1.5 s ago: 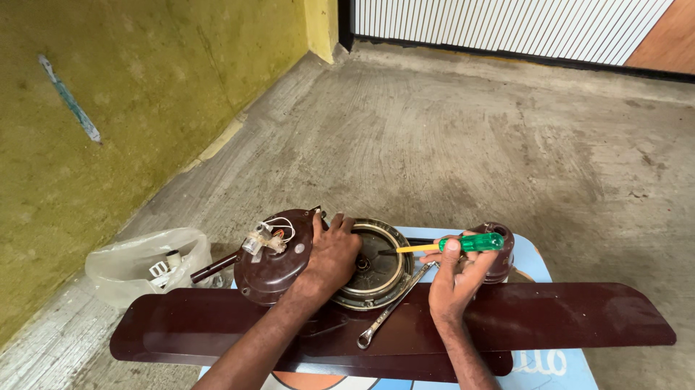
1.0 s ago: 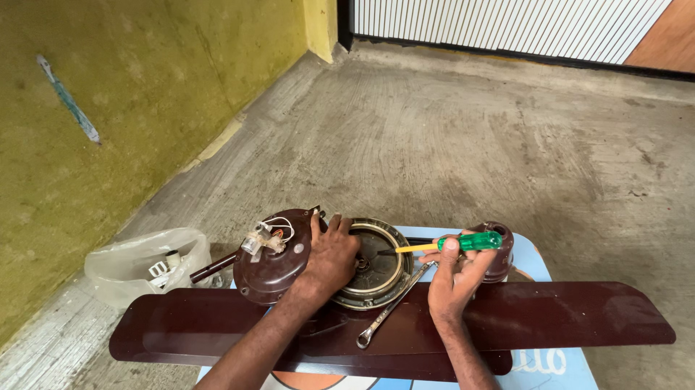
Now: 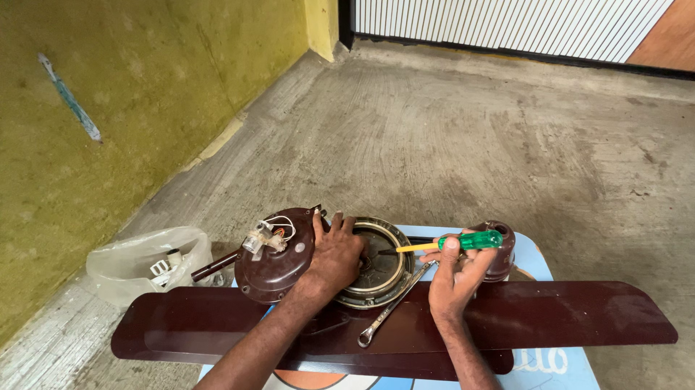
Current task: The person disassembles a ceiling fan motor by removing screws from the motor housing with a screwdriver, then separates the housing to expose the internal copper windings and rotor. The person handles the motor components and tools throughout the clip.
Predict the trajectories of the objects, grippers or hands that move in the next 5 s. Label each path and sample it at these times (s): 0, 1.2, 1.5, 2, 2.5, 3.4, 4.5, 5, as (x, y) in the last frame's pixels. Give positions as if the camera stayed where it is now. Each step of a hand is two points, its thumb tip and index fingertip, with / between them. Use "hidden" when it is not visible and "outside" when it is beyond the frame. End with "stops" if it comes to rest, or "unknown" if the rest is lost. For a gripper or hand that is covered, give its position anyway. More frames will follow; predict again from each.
left hand: (355, 263)/(363, 260) (357, 257)/(363, 249) (359, 266)/(359, 259) (344, 259)/(347, 260) (347, 257)/(357, 252) (347, 256)/(350, 247) (358, 267)/(361, 252) (359, 266)/(362, 254)

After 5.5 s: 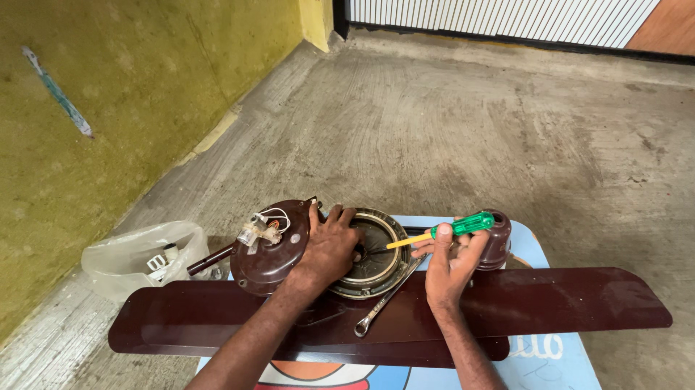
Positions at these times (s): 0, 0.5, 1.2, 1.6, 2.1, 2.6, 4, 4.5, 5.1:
green-handled screwdriver with yellow shaft: (432, 234) (432, 234) (429, 233) (431, 233) (429, 234) (429, 234) (432, 233) (448, 229) (452, 226)
left hand: (355, 259)/(359, 248) (353, 260)/(358, 248) (354, 260)/(357, 250) (355, 260)/(356, 251) (356, 258)/(353, 250) (356, 259)/(350, 249) (351, 258)/(348, 250) (322, 265)/(319, 253) (286, 284)/(280, 280)
right hand: (444, 228)/(455, 224) (443, 227)/(455, 224) (441, 227)/(452, 226) (444, 227)/(453, 225) (443, 228)/(454, 222) (443, 226)/(452, 222) (448, 226)/(456, 225) (463, 226)/(476, 219) (464, 224)/(474, 221)

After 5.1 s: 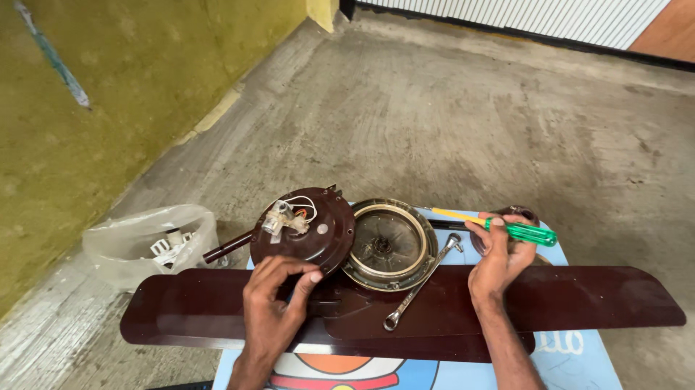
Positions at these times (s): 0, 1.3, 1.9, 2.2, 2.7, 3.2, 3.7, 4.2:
green-handled screwdriver with yellow shaft: (485, 222) (493, 255) (474, 276) (464, 280) stops
maroon fan motor housing with wires: (302, 234) (302, 234) (302, 234) (302, 234) (302, 234) (302, 234) (299, 239) (299, 261)
left hand: (320, 275)/(313, 271) (344, 296)/(344, 285) (361, 316)/(362, 306) (368, 325)/(371, 300) (364, 319)/(370, 278) (308, 260)/(233, 202) (269, 247)/(242, 235) (216, 268)/(203, 220)
right hand: (497, 220)/(508, 217) (488, 260)/(497, 253) (457, 290)/(472, 270) (440, 340)/(453, 273) (448, 320)/(472, 244) (333, 238)/(334, 221) (278, 217)/(294, 207) (336, 231)/(331, 223)

